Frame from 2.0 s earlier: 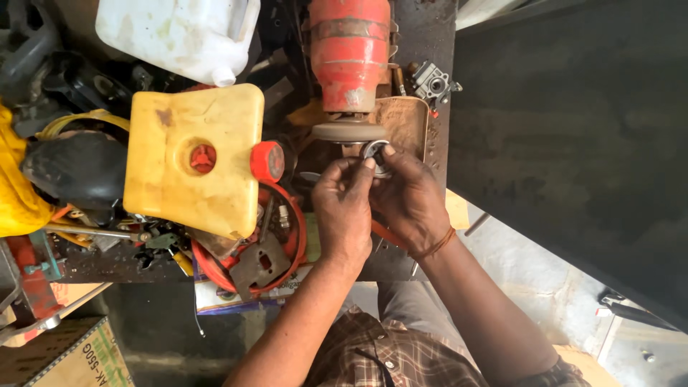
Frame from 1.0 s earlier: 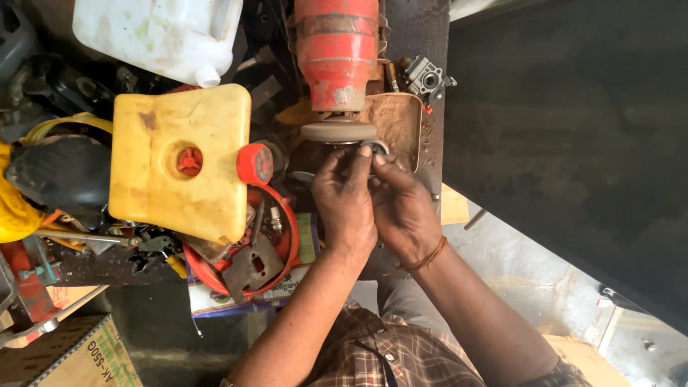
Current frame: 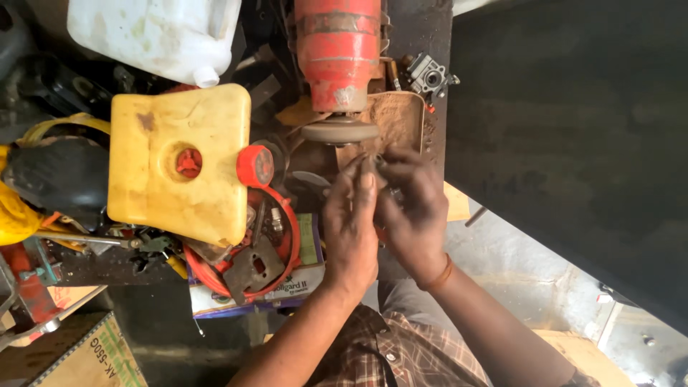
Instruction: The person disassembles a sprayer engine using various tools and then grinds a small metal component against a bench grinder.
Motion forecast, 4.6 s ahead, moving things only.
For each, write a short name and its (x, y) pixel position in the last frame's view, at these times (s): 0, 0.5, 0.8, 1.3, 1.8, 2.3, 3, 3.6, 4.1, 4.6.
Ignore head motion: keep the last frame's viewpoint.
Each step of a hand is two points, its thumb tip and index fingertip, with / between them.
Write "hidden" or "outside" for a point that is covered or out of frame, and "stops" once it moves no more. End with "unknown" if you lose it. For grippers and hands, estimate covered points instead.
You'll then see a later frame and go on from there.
small round metal clutch: (374, 172) (375, 169) (372, 163) (371, 159) (371, 156) (374, 153) (380, 151) (369, 175) (371, 159) (374, 155)
left hand: (370, 177)/(375, 163) (374, 176)/(367, 166) (365, 173)/(365, 178) (364, 166)/(365, 170) (363, 160)/(364, 162) (367, 152)/(369, 150) (371, 146)/(375, 141) (359, 176)/(358, 164) (367, 170)/(362, 164) (370, 168)/(367, 169)
right hand: (379, 188)/(384, 169) (385, 161)/(379, 166) (381, 153)/(372, 159) (384, 147)/(378, 151) (384, 152)/(374, 154) (381, 160)/(375, 153) (380, 160)/(367, 148) (398, 168)/(393, 148) (382, 149)/(372, 153) (385, 144)/(375, 149)

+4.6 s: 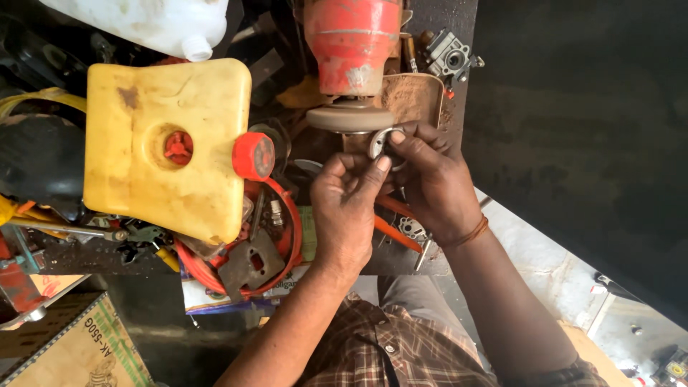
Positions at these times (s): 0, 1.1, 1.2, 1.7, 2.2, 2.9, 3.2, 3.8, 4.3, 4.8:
small round metal clutch: (387, 146) (391, 141) (391, 141) (395, 140) (381, 166) (384, 154) (383, 150) (385, 145) (390, 140) (393, 141)
left hand: (382, 162)/(379, 162) (381, 141)/(381, 134) (383, 140)/(382, 133) (387, 136)/(388, 128) (382, 173)/(380, 146) (381, 169)/(378, 171) (378, 164)/(376, 168) (374, 145)/(377, 139) (381, 138)/(380, 129) (384, 136)/(386, 128)
right hand: (401, 135)/(389, 140) (398, 148)/(387, 134) (397, 148)/(387, 135) (395, 156)/(386, 136) (386, 185)/(395, 167) (395, 142)/(389, 146) (397, 135)/(390, 140) (399, 147)/(388, 139) (393, 152)/(381, 136) (390, 157)/(380, 135)

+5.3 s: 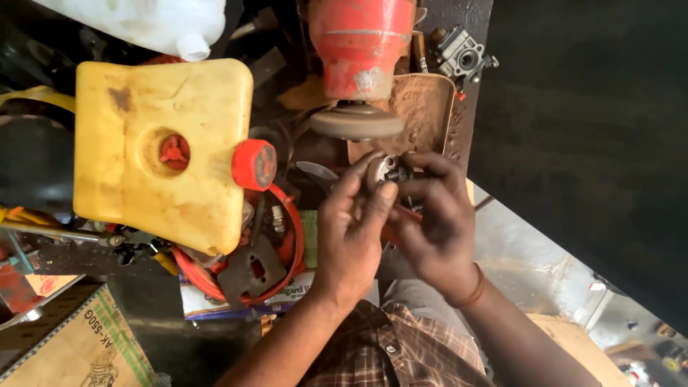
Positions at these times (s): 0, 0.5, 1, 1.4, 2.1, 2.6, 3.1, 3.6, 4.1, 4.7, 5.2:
small round metal clutch: (388, 174) (413, 154) (407, 145) (403, 142) (413, 143) (414, 160) (405, 151) (401, 144) (405, 156) (405, 162) (404, 141)
left hand: (390, 190)/(384, 155) (406, 165)/(407, 152) (403, 157)/(410, 150) (399, 153)/(405, 147) (404, 162)/(405, 141) (398, 163)/(398, 147) (398, 161)/(400, 148) (391, 151)/(395, 143) (389, 169)/(382, 145) (403, 173)/(401, 152) (400, 152)/(397, 144)
right hand: (401, 201)/(408, 183) (420, 150)/(410, 145) (417, 139)/(407, 145) (412, 134)/(403, 140) (420, 147)/(413, 141) (420, 160)/(420, 137) (414, 139)/(406, 140) (408, 129)/(401, 135) (405, 152)/(404, 145) (414, 163)/(408, 144) (417, 129)/(408, 132)

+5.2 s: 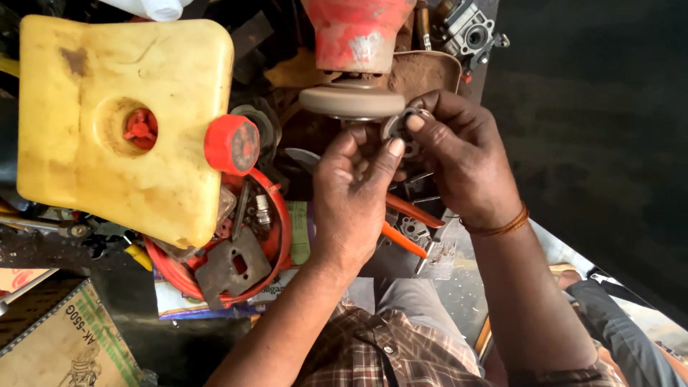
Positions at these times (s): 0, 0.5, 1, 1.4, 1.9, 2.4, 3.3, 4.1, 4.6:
small round metal clutch: (403, 131) (406, 150) (407, 131) (407, 125) (416, 152) (391, 144) (391, 137) (391, 129) (396, 131)
left hand: (398, 143)/(396, 135) (376, 146)/(390, 137) (393, 146)/(395, 131) (394, 135)/(401, 126) (406, 165)/(406, 141) (386, 164)/(382, 165) (380, 147)/(378, 146) (380, 127)/(384, 124) (386, 124)/(392, 116)
right hand: (418, 118)/(408, 121) (413, 153)/(414, 141) (415, 133)/(407, 133) (417, 118)/(408, 123) (424, 156)/(410, 145) (407, 132)/(394, 136) (412, 123)/(400, 126) (406, 137)/(394, 126) (396, 150)/(388, 123)

